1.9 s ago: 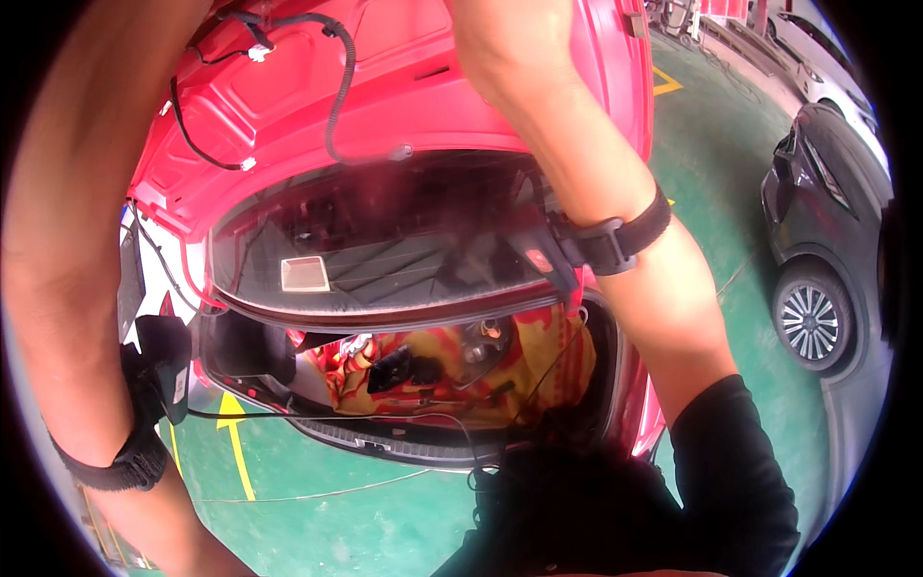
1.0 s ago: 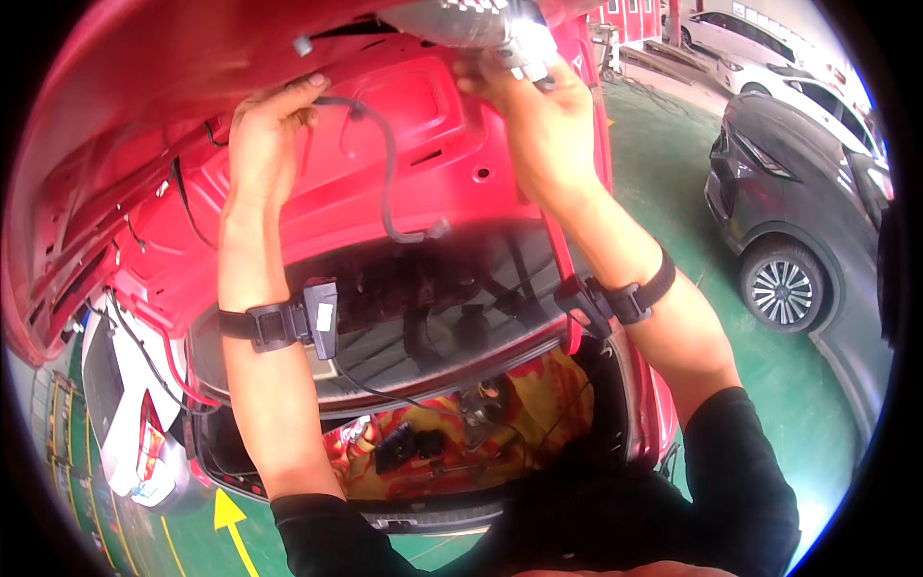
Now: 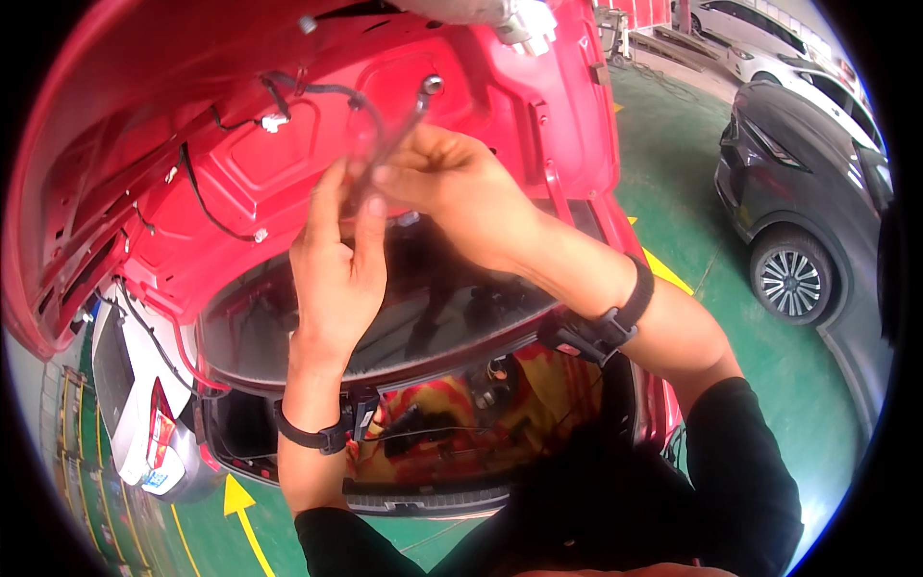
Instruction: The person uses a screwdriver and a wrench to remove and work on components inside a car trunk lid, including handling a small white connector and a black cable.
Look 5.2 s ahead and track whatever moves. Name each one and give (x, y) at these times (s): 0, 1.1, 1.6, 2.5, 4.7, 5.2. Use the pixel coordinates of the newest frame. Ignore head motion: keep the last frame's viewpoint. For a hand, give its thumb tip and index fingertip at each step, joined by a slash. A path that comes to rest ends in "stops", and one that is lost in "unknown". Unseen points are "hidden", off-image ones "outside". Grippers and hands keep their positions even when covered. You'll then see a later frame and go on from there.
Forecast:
short silver L-shaped socket wrench: (389, 146) hidden hidden (260, 126) hidden hidden
long T-handle socket wrench: (428, 430) (428, 430) (428, 430) (428, 430) (428, 430) (413, 448)
left hand: (367, 195)/(343, 159) (226, 101)/(235, 96) (216, 108)/(227, 105) (247, 165)/(254, 148) (457, 471)/(454, 474) (435, 459)/(439, 461)
right hand: (385, 173)/(373, 162) (423, 53)/(431, 46) (415, 51)/(416, 43) (397, 38)/(409, 17) unknown

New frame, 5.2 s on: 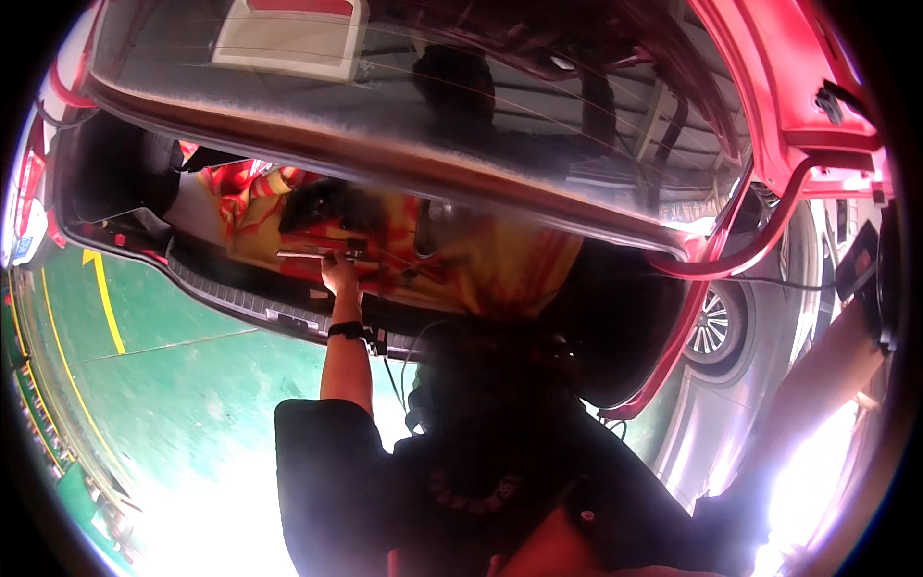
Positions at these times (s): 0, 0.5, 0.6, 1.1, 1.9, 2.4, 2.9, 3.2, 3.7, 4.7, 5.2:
long T-handle socket wrench: (343, 260) (362, 317) (389, 355) (856, 161) hidden hidden hidden hidden hidden hidden hidden
left hand: (335, 249)/(336, 251) (332, 286)/(334, 272) (368, 300)/(371, 294) (874, 226)/(845, 220) unknown

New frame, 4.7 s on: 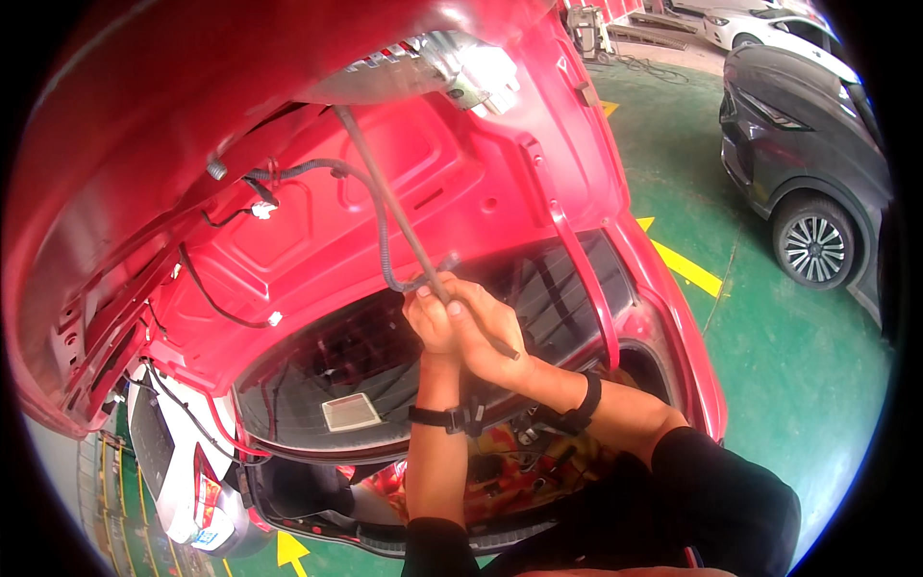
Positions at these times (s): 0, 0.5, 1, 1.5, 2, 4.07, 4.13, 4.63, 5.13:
left hand: (430, 287)/(457, 290) (441, 299)/(436, 302) (448, 333)/(424, 334) (458, 274)/(445, 278) (473, 298)/(458, 284) (444, 301)/(466, 306) (445, 291)/(471, 289) (456, 304)/(444, 276) (417, 312)/(418, 276)
right hand: (457, 306)/(446, 291) (461, 302)/(440, 299) (463, 305)/(443, 305) (465, 313)/(450, 288) (504, 369)/(478, 289) (418, 245)/(429, 247) (406, 254)/(424, 272) (397, 250)/(421, 280) (386, 253)/(402, 271)

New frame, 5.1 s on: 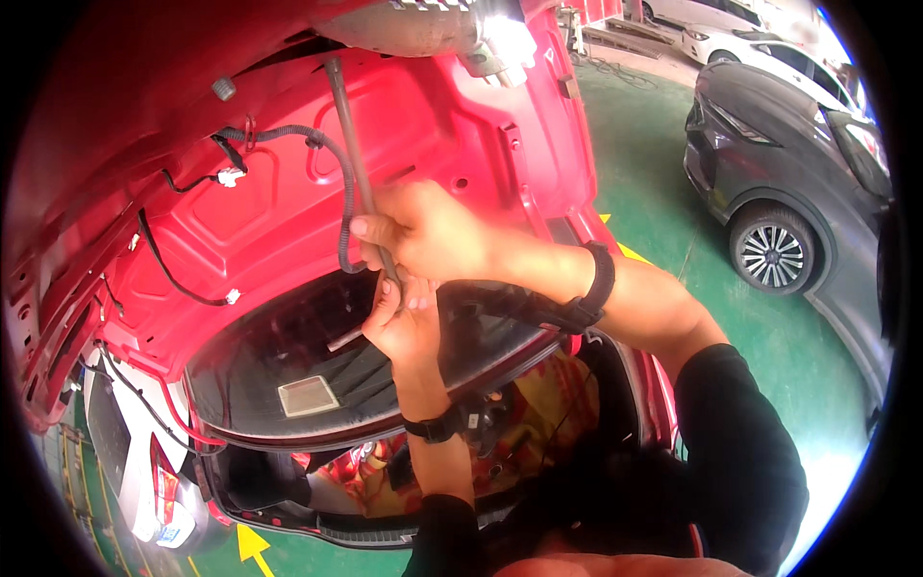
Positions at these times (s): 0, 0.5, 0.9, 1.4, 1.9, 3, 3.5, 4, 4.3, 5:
long T-handle socket wrench: (362, 182) (362, 185) (363, 184) (362, 177) (369, 182) (372, 178) (367, 183) (378, 183) stops
left hand: (384, 287)/(385, 249) (376, 276)/(398, 292) (456, 271)/(386, 266) (378, 278)/(396, 259) (398, 288)/(421, 274) (397, 271)/(416, 276) (385, 273)/(410, 273) (405, 281)/(432, 285) (414, 288)/(440, 292) (416, 289)/(432, 289)
right hand: (358, 223)/(372, 243) (356, 224)/(374, 247) (357, 225)/(374, 246) (362, 218)/(381, 232) (378, 215)/(388, 238) (404, 144)/(419, 125) (352, 111)/(383, 71) (357, 109)/(385, 61) (345, 108)/(354, 47) (348, 116)/(367, 72)

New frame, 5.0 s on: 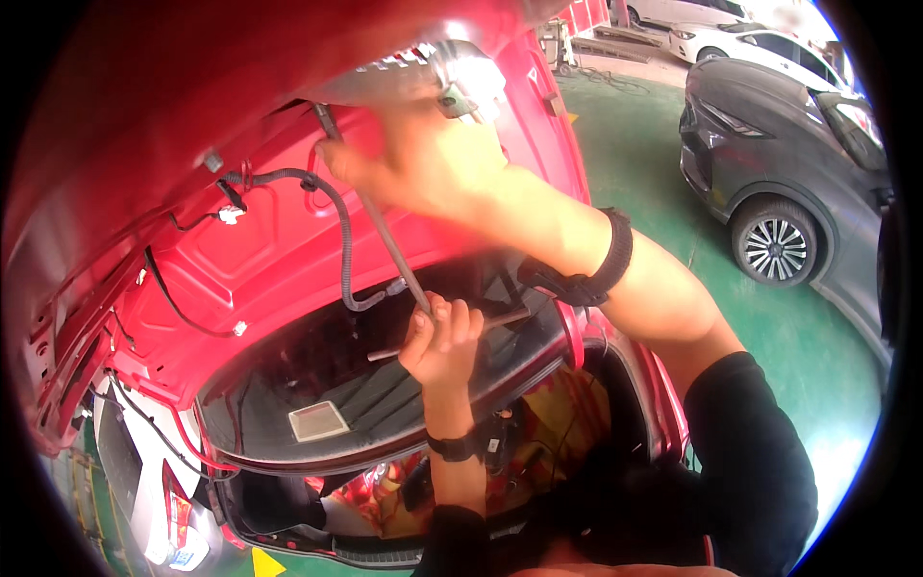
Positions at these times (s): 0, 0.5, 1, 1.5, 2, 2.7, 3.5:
left hand: (418, 315)/(433, 314) (410, 304)/(424, 321) (456, 313)/(395, 313) (442, 306)/(457, 313) (423, 319)/(438, 285) (427, 290)/(413, 295) (384, 305)/(412, 296)
right hand: (338, 154)/(354, 109) (330, 148)/(340, 110) (333, 140)/(340, 81) (323, 141)/(341, 111) (333, 137)/(347, 94) (320, 133)/(340, 100) (321, 138)/(333, 112)

